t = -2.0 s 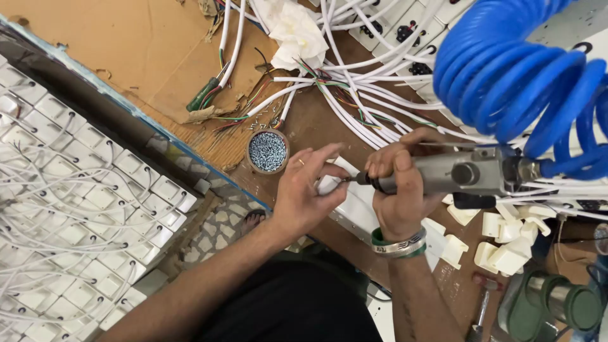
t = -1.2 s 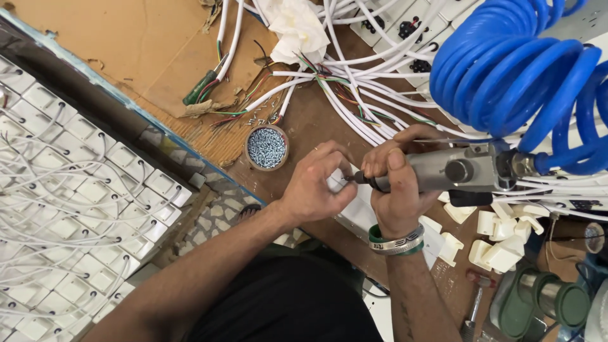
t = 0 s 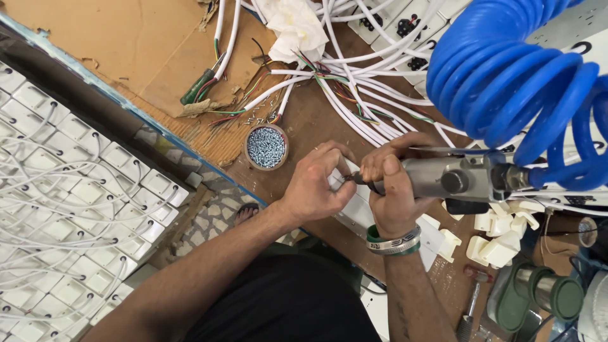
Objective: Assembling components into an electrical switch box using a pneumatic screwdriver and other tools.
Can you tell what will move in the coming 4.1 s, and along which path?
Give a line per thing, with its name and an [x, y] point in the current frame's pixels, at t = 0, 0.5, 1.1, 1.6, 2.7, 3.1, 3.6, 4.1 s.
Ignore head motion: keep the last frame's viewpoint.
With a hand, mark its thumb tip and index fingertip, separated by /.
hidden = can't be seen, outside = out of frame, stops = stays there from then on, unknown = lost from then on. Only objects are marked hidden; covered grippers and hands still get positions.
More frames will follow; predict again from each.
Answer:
silver pneumatic screwdriver: [437, 178] [437, 180] [429, 177] [511, 210] [447, 296] [449, 301] stops
white switch box with black terminal block and cable: [369, 210] [367, 212] [366, 211] [379, 212] [404, 234] [400, 230] [400, 234] [378, 241]
left hand: [350, 184]/[343, 174] [350, 184]/[344, 174] [350, 182]/[343, 172] [359, 184]/[353, 156] [386, 243]/[412, 191] [373, 241]/[407, 196] [372, 240]/[408, 198] [373, 260]/[411, 224]
right hand: [388, 159]/[399, 138] [388, 161]/[396, 148] [381, 160]/[390, 146] [473, 186]/[462, 193] [447, 295]/[476, 291] [453, 297]/[471, 291] [407, 283]/[398, 274] [394, 274]/[377, 270]

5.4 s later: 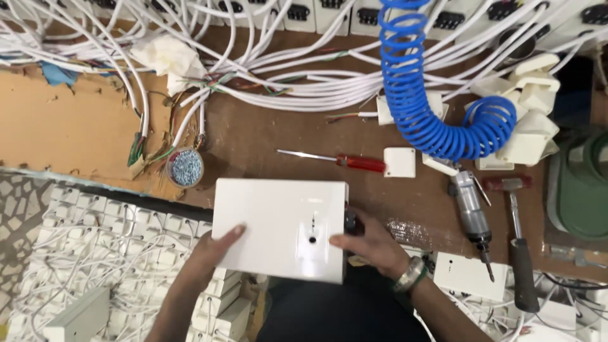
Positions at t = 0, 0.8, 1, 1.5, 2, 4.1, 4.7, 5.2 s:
silver pneumatic screwdriver: [472, 214] [472, 214] [472, 214] [472, 214] [472, 214] [487, 146] [209, 57] [165, 65]
white switch box with black terminal block and cable: [279, 229] [237, 231] [232, 223] [205, 220] [193, 206] [169, 184] [152, 181] [149, 187]
left hand: [238, 226]/[221, 240] [190, 192]/[199, 168] [175, 183]/[195, 167] [179, 173]/[192, 159] [169, 161]/[201, 142] [120, 153]/[142, 153] [143, 169]/[136, 143] [147, 179]/[143, 148]
right hand: [332, 235]/[330, 209] [234, 273]/[240, 214] [264, 253]/[271, 214] [188, 225]/[182, 193] [178, 207]/[180, 175] [466, 167]/[441, 163] [114, 59]/[141, 47] [78, 89]/[111, 65]

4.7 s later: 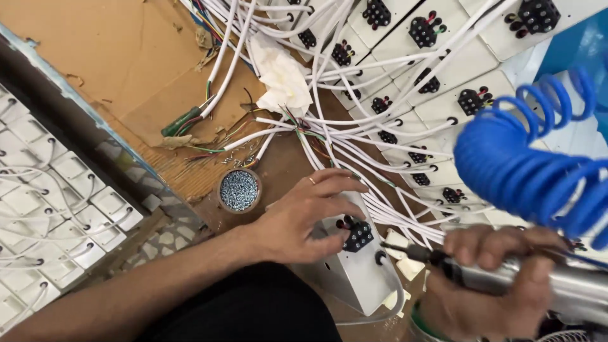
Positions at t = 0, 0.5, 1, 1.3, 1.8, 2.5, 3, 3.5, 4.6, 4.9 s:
silver pneumatic screwdriver: [527, 280] [505, 258] [492, 250] [485, 256] [491, 245] [495, 259] [485, 246] [479, 250] [474, 258] [471, 263]
left hand: [339, 238]/[356, 216] [343, 253]/[363, 229] [344, 250]/[367, 225] [345, 251]/[366, 227] [343, 249]/[363, 228] [345, 245]/[362, 222] stops
right hand: [540, 273]/[519, 252] [485, 246]/[475, 222] [451, 242]/[446, 220] [439, 243]/[442, 212] [449, 229]/[442, 217] [459, 248]/[457, 212] [442, 236]/[436, 219] [429, 238]/[427, 213] [427, 249]/[429, 219] [425, 249]/[429, 222]

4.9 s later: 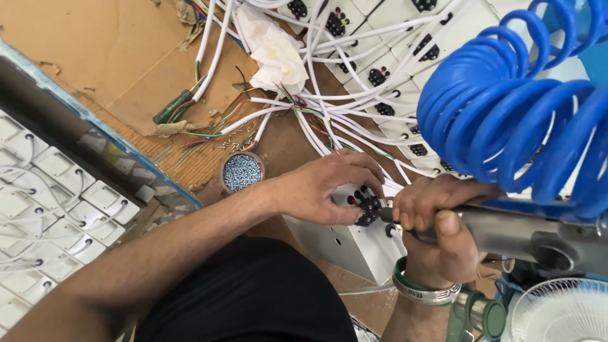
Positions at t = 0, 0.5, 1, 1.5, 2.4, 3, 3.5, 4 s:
silver pneumatic screwdriver: [503, 234] [531, 277] outside [382, 316] [369, 299] [372, 307] stops
white switch box with black terminal block and cable: [353, 236] [358, 233] [378, 242] [391, 259] [395, 253] [390, 221] [378, 193] [383, 222]
left hand: [355, 220]/[378, 195] [365, 223]/[371, 198] [368, 220]/[375, 204] [373, 229]/[393, 221] [386, 247]/[397, 227] [389, 208]/[395, 187] [371, 166]/[370, 145] [381, 210]/[386, 188]
right hand: [448, 221]/[450, 192] [539, 263]/[540, 234] outside [390, 322]/[406, 332] outside [361, 252]/[417, 214] [358, 227]/[423, 192] [354, 256]/[401, 228]

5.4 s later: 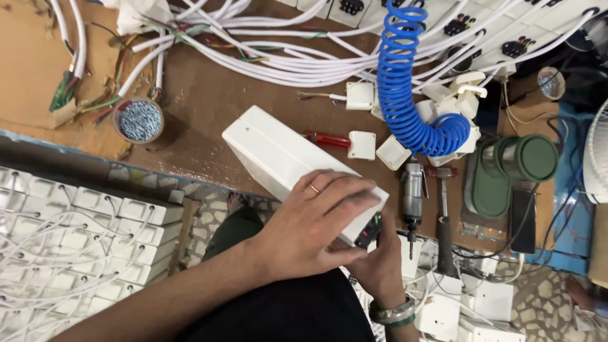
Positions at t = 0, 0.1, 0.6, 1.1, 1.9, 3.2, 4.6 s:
white switch box with black terminal block and cable: [299, 173] [312, 175] [341, 168] [345, 199] [419, 322] [441, 288] [441, 234]
left hand: [359, 254]/[373, 195] [354, 244]/[362, 180] [268, 131]/[267, 123] [308, 128]/[321, 137] [444, 303]/[436, 286] [439, 271]/[427, 257] [355, 243]/[336, 232]
right hand: [331, 242]/[369, 199] [335, 244]/[375, 203] [356, 223]/[391, 201] [336, 268]/[383, 263] outside [425, 305]/[413, 291] [434, 241]/[424, 236]

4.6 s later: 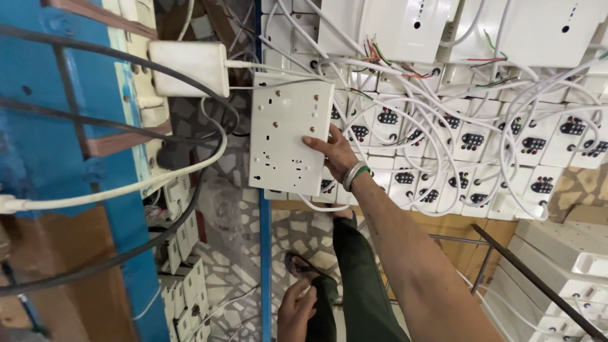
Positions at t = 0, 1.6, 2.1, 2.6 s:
white switch box with black terminal block and cable: [290, 134] [313, 85] stops
right hand: [306, 139]/[312, 123] [264, 223]/[261, 223] [268, 160]/[262, 156] [398, 225]/[396, 222]

